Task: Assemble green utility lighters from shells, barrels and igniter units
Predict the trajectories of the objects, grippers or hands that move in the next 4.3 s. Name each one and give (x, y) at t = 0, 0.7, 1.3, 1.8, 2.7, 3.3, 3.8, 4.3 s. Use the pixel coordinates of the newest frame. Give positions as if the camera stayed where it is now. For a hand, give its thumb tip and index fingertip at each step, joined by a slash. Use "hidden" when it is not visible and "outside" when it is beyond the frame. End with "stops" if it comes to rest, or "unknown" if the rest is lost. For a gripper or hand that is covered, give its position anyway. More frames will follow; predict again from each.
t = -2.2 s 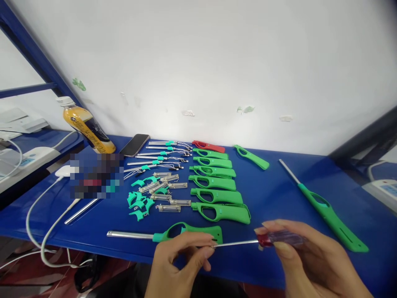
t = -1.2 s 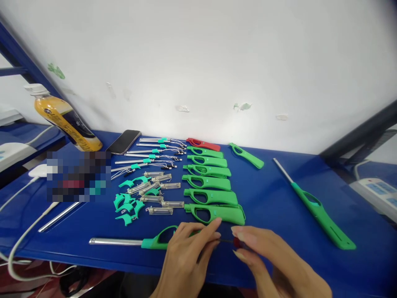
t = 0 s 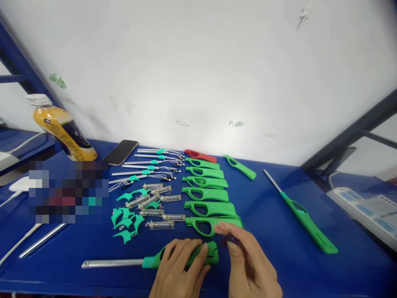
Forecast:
screwdriver with red and purple handle: (228, 239) (228, 246) (228, 244) (228, 249) (230, 251) (231, 250) (231, 248) (228, 246)
left hand: (202, 260)/(208, 247) (195, 258)/(210, 248) (196, 255)/(208, 247) (195, 258)/(209, 249) stops
right hand: (229, 240)/(223, 229) (225, 238)/(222, 225) (226, 240)/(218, 233) (225, 249)/(219, 231) (237, 247)/(221, 225) (230, 242)/(221, 230) (230, 244)/(223, 231) (233, 239)/(221, 237)

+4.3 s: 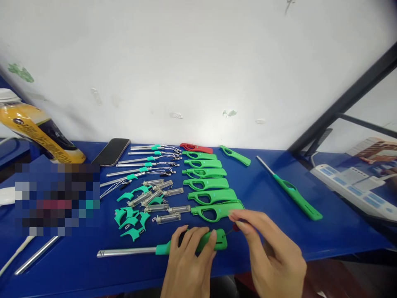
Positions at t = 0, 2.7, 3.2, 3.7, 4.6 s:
assembled green utility lighter: (169, 248) hidden hidden (288, 203) (288, 203)
green lighter shell base half: (236, 156) (235, 158) (245, 172) (203, 255) (205, 248)
green lighter shell cover half: (236, 155) (237, 156) (245, 169) (203, 260) (250, 198)
metal barrel with teal collar and igniter wires: (56, 238) hidden hidden hidden (76, 213)
right hand: (241, 220)/(230, 220) (238, 163)/(241, 154) (248, 180)/(246, 169) (223, 269)/(206, 242) (262, 211)/(257, 193)

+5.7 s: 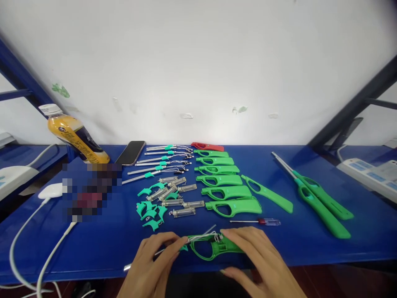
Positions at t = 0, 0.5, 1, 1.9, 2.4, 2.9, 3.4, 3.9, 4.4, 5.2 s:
metal barrel with teal collar and igniter wires: (178, 247) (182, 245) (185, 243) (182, 245) (182, 241) (180, 237) stops
left hand: (169, 252)/(186, 237) (170, 255)/(184, 240) (169, 253)/(184, 241) (167, 254)/(181, 241) (165, 253)/(181, 236) (164, 246)/(184, 234) (157, 250)/(186, 235) (157, 252)/(185, 235) (158, 251)/(184, 234) (155, 249)/(185, 232)
right hand: (227, 264)/(221, 232) (231, 251)/(222, 231) (226, 241)/(217, 232) (225, 246)/(216, 239) (225, 246)/(217, 239) (231, 247)/(222, 246) (227, 246)/(219, 246) stops

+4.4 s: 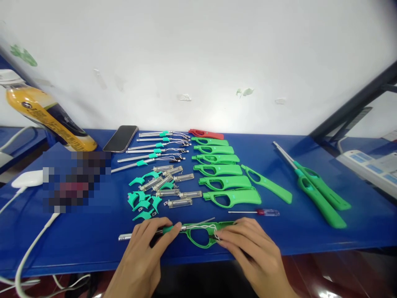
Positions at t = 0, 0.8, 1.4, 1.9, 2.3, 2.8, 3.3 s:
right hand: (225, 236)/(216, 237) (224, 236)/(215, 236) (221, 241)/(213, 229) (208, 234)/(201, 220) (208, 231)/(202, 222) (211, 236)/(203, 229) (216, 236)/(221, 231)

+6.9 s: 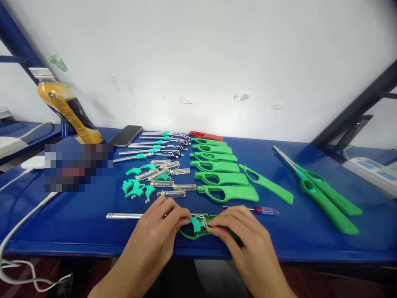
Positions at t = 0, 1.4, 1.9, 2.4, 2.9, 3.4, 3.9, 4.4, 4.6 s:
metal barrel with teal collar and igniter wires: (140, 216) (143, 214) (143, 214) (144, 213) (148, 208) (146, 211) stops

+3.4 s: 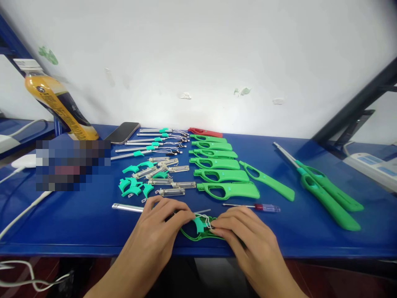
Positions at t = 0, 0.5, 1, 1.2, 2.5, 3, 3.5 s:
left hand: (178, 209)/(195, 218) (184, 210)/(194, 220) (186, 211)/(195, 219) (184, 212)/(196, 220) (192, 225)/(200, 228) stops
right hand: (217, 224)/(212, 230) (217, 224)/(212, 231) (217, 226)/(213, 233) (216, 227)/(212, 232) (216, 232)/(212, 239) (213, 232)/(212, 240) (213, 228)/(213, 235)

